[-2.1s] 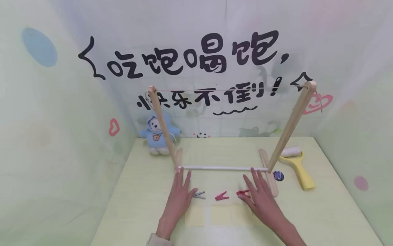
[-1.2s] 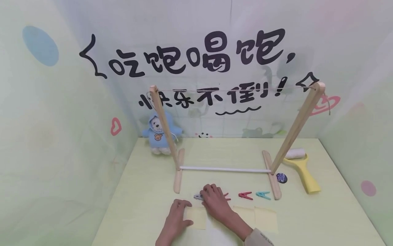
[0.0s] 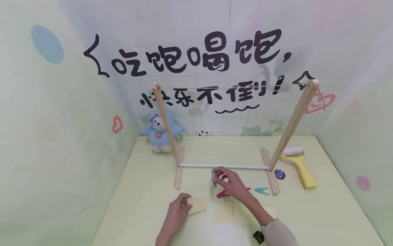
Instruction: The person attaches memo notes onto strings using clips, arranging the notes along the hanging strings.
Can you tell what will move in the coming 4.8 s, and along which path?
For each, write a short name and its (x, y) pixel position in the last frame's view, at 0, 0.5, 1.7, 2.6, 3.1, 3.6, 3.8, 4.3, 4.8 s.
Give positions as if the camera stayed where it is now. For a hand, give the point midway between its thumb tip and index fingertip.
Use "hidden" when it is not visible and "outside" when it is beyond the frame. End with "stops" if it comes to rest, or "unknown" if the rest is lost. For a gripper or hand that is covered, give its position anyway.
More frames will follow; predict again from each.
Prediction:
gray clothespin: (214, 178) (208, 133) (195, 81) (192, 88) stops
yellow memo note: (196, 205) (192, 154) (194, 102) stops
left hand: (192, 203) (185, 153) (185, 99) (184, 101) (187, 101) (188, 108) (188, 113) (205, 173) (219, 203)
right hand: (213, 177) (210, 135) (195, 75) (191, 84) (200, 86) (224, 131) (227, 144) (227, 181) (225, 194)

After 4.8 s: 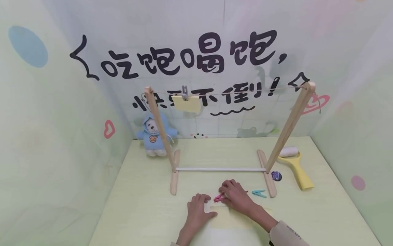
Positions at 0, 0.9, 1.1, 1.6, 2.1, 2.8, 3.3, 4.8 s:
red clothespin: (219, 198) (220, 196) (220, 195) (221, 191) (225, 191) (231, 159) (234, 115) (219, 94)
yellow memo note: (220, 218) (220, 219) (219, 219) (217, 218) (217, 215) (218, 178) (220, 136) (217, 109)
left hand: (216, 208) (216, 215) (215, 215) (213, 208) (212, 206) (212, 171) (211, 132) (207, 104)
right hand: (222, 198) (223, 196) (223, 194) (222, 192) (224, 190) (232, 158) (238, 112) (220, 89)

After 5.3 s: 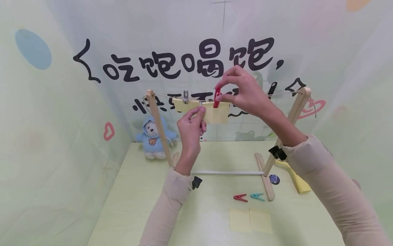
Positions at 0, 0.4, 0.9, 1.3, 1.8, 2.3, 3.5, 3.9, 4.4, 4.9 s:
red clothespin: (240, 197) (240, 197) (240, 197) (240, 197) (240, 197) (240, 197) (240, 197) (241, 197) (244, 197) (250, 194)
yellow memo note: (239, 220) (239, 220) (239, 220) (239, 220) (239, 220) (239, 220) (239, 220) (238, 221) (240, 222) (244, 214)
left hand: (206, 106) (205, 108) (206, 113) (209, 122) (214, 144) (235, 212) (234, 219) (234, 222) (235, 219) (236, 215)
right hand: (218, 94) (219, 93) (241, 92) (255, 127) (257, 170) (252, 192) (246, 200) (246, 199) (246, 196) (249, 193)

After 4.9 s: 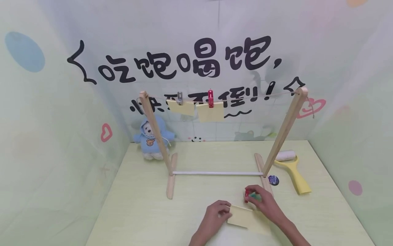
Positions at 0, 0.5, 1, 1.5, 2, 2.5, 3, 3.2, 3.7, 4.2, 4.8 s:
red clothespin: (247, 195) (252, 181) (255, 139) (249, 97) (244, 94) (241, 94) (241, 97) (240, 99) stops
yellow memo note: (240, 217) (238, 193) (236, 149) (240, 126) (241, 117) (240, 115) (240, 114) (240, 115) (239, 115) (240, 114) (239, 110)
left hand: (234, 217) (231, 193) (227, 151) (232, 128) (232, 119) (231, 116) (231, 115) (231, 115) (230, 116) (233, 120) (233, 125)
right hand: (247, 195) (253, 182) (259, 140) (252, 91) (248, 85) (243, 85) (242, 89) (240, 92) (239, 94) (253, 94) (273, 138)

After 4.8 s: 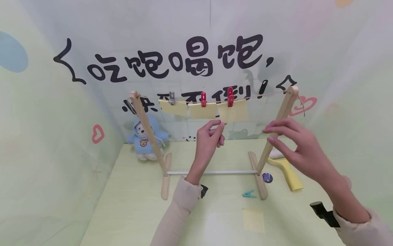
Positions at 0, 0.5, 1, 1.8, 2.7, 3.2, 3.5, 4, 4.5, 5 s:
turquoise clothespin: (249, 195) (249, 195) (249, 195) (247, 194) (255, 186) (262, 179) (269, 152) (269, 112) (265, 90) (263, 90)
yellow memo note: (253, 220) (253, 220) (253, 220) (251, 222) (249, 205) (248, 194) (252, 166) (261, 131) (260, 116) (262, 112)
left hand: (226, 124) (230, 132) (248, 213) (247, 223) (247, 212) (241, 200) (245, 173) (252, 142) (251, 128) (253, 123)
right hand: (265, 137) (255, 181) (256, 192) (254, 195) (258, 183) (263, 176) (274, 151) (275, 108) (272, 82) (269, 82)

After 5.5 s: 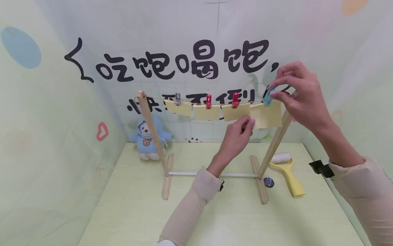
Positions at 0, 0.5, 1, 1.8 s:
right hand: (272, 90) (270, 95) (271, 95) (287, 93)

